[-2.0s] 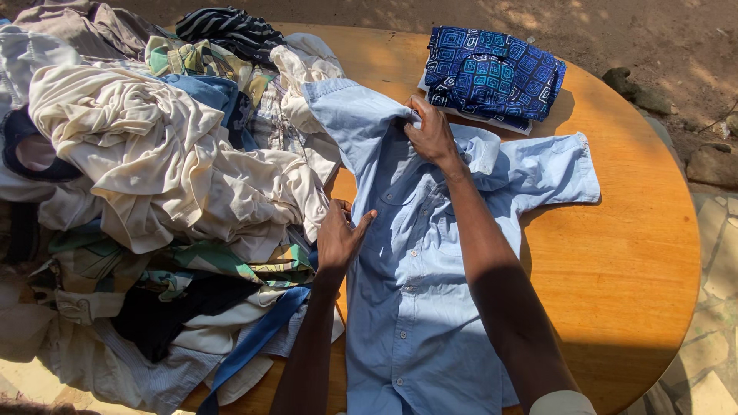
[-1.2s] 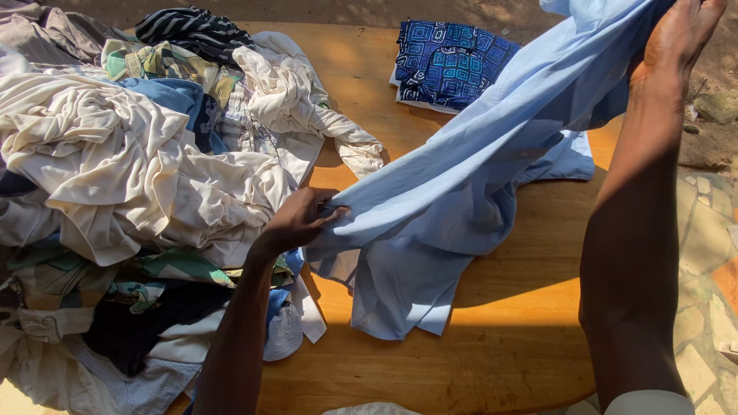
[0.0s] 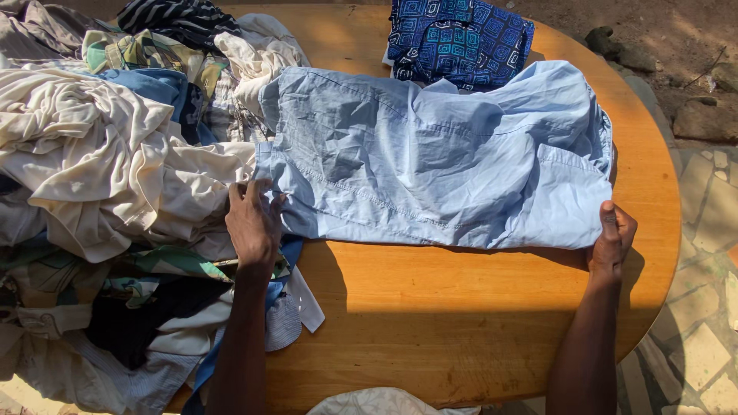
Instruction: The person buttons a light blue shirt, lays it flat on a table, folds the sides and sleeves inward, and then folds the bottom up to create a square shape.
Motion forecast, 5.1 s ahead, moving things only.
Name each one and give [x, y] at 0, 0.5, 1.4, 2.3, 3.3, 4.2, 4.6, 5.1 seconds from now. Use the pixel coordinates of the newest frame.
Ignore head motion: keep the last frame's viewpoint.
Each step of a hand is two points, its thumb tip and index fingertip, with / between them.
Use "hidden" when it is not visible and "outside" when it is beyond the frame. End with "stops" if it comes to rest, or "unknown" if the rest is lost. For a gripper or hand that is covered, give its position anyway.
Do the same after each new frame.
light blue shirt: [438, 164] [450, 146] [442, 200] [467, 149] [444, 159] [441, 181] [440, 177] [440, 172]
left hand: [283, 197]/[268, 185] [273, 179]/[274, 171] [255, 288]/[264, 279] [217, 207]/[218, 198] [256, 154]/[266, 155] [244, 228]/[233, 225] [254, 188]/[244, 191] [321, 204]/[314, 179]
right hand: [614, 204]/[597, 201] [607, 164]/[651, 131] [620, 267]/[634, 282] [711, 187]/[683, 181] [613, 180]/[610, 185] [605, 207]/[603, 202] [614, 204]/[625, 214] [501, 209]/[503, 204]

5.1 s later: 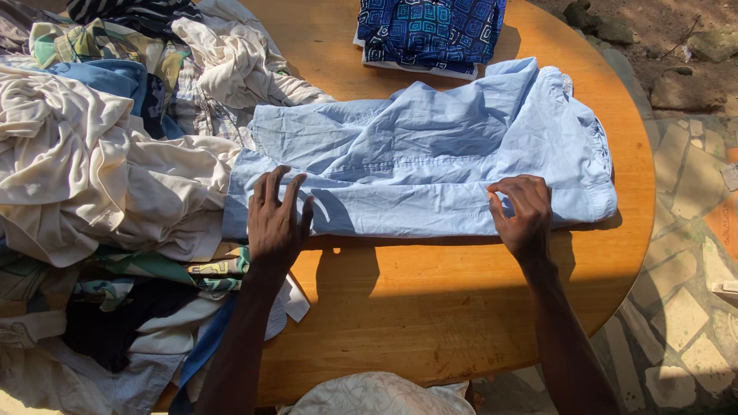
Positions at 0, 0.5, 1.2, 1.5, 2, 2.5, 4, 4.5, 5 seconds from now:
light blue shirt: [429, 164] [427, 162] [435, 172] [436, 170] [439, 170] [440, 174] [421, 171] stops
left hand: [310, 200]/[301, 175] [347, 227]/[302, 182] [336, 194]/[300, 163] [338, 190]/[305, 162] [309, 181]/[273, 162] [307, 186]/[273, 165] [475, 201]/[470, 170] [459, 215]/[466, 200] [449, 206]/[446, 199]
right hand: [492, 199]/[494, 193] [459, 221]/[459, 180] [538, 207]/[548, 174] [525, 180]/[550, 150] [559, 143]/[573, 152] [591, 95]/[606, 90] [587, 200]/[592, 182] [597, 213]/[590, 206] [603, 215]/[588, 214]

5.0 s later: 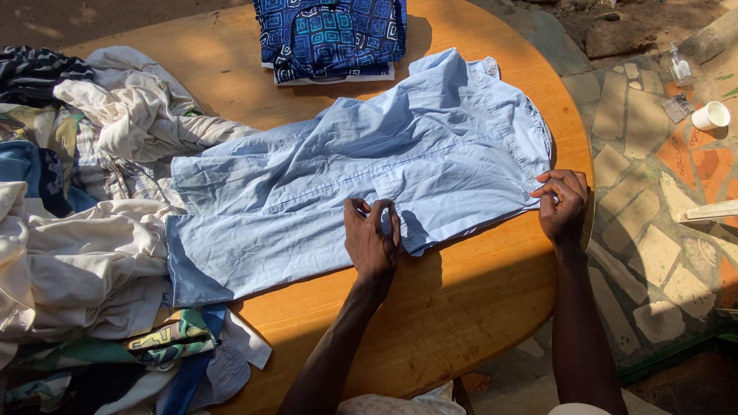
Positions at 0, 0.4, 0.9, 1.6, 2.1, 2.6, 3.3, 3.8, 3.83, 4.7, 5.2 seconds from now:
light blue shirt: [369, 182] [368, 181] [363, 182] [386, 200] [369, 198] [368, 183] [377, 186] [363, 181] [364, 180] [374, 186] [384, 194]
left hand: [397, 216]/[393, 208] [447, 215]/[439, 174] [418, 214]/[402, 181] [240, 186]/[211, 163] [221, 162]/[212, 155] [178, 125]/[162, 137] [225, 190]/[195, 177] [148, 105]/[136, 107] [152, 104]/[141, 106] [194, 154]/[168, 132] [213, 188]/[163, 169]
right hand: [550, 192]/[536, 194] [446, 187]/[444, 154] [440, 206]/[444, 169] [521, 71]/[532, 60] [505, 66]/[501, 62] [523, 12]/[510, 31] [486, 84]/[485, 69] [520, 64]/[517, 37] [518, 63]/[515, 41] [528, 130]/[545, 139] [522, 123]/[537, 115]

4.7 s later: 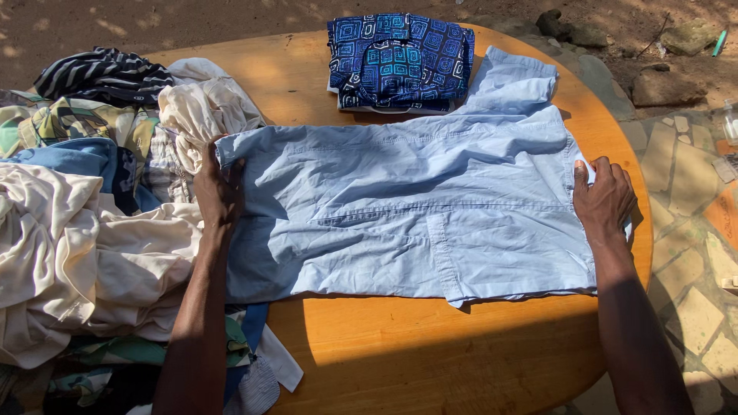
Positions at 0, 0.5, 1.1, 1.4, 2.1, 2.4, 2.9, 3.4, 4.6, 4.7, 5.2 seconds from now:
light blue shirt: [415, 207] [429, 218] [432, 233] [434, 228] [428, 222] [424, 227] [437, 252] [442, 253] [428, 246] [428, 243] [427, 240]
left hand: [245, 160]/[223, 137] [263, 197]/[220, 175] [292, 243]/[259, 224] [323, 195]/[300, 166] [260, 159]/[254, 140] [256, 168]/[256, 157] [252, 247]/[258, 240] [253, 263]/[255, 258] [278, 214]/[262, 197] [274, 209]/[255, 192] [257, 193]/[248, 192]
right hand: [577, 165]/[593, 176] [575, 158]/[591, 152] [524, 171]/[537, 140] [509, 146]/[517, 115] [540, 89]/[553, 93] [590, 73]/[588, 61] [650, 214]/[638, 213] [657, 237]/[658, 227] [583, 161]/[599, 169] [586, 160]/[602, 170] [570, 164]/[591, 160]

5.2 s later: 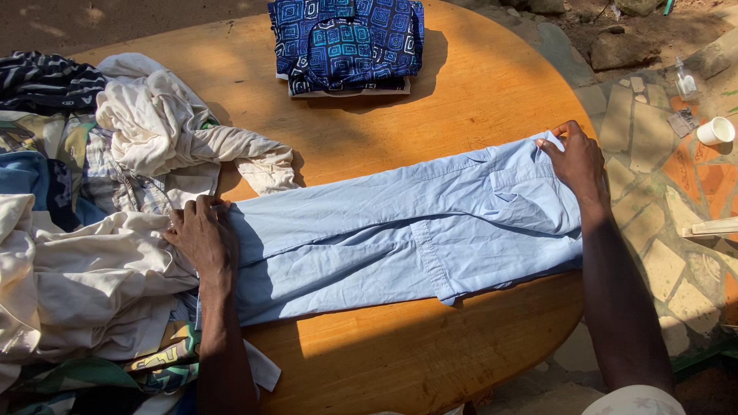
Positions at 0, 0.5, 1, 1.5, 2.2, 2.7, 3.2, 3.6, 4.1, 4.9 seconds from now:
light blue shirt: [404, 233] [410, 231] [409, 228] [394, 232] [424, 231] [422, 227] [425, 228] [430, 224] [437, 227] [416, 212]
left hand: [221, 204]/[212, 203] [225, 206]/[210, 206] [249, 196]/[233, 195] [476, 218]/[456, 181] [447, 176]/[436, 178] [417, 194]/[411, 175] [415, 194]/[398, 183] [446, 184]/[437, 158] [447, 184]/[430, 154] [325, 208]/[322, 177]
right hand: [538, 142]/[558, 136] [564, 166]/[583, 176] [603, 154]/[587, 153] [490, 142]/[485, 140] [541, 157]/[541, 157] [524, 143]/[538, 141] [512, 140]/[526, 141] [515, 134]/[532, 137] [461, 174]/[476, 142] [450, 161]/[459, 126]

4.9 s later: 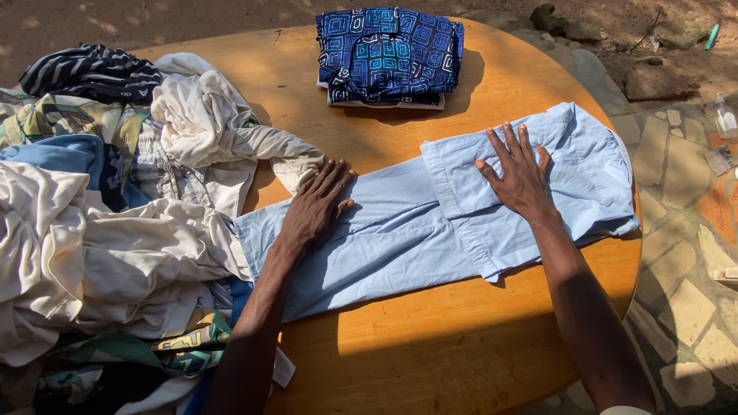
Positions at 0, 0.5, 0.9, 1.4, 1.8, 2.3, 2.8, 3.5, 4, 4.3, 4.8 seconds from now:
light blue shirt: [438, 213] [439, 220] [452, 219] [452, 216] [452, 221] [450, 216] [457, 215] [442, 215] [439, 216] [435, 219] [424, 221]
left hand: [350, 202]/[350, 171] [238, 223]/[230, 239] [260, 215]/[246, 230] [285, 254]/[249, 201] [302, 227]/[292, 189] [235, 230]/[240, 216] [269, 217]/[233, 207] [269, 211]/[232, 193] [273, 214]/[249, 200] [261, 225]/[237, 209] [232, 213]/[226, 210]
right hand: [476, 166]/[488, 134] [465, 160]/[486, 135] [393, 232]/[373, 207] [379, 213]/[367, 193] [368, 205]/[361, 184] [388, 201]/[364, 196] [367, 189]/[368, 173] [342, 213]/[338, 176] [310, 264]/[303, 218] [296, 332]/[297, 288] [288, 306]/[276, 295]

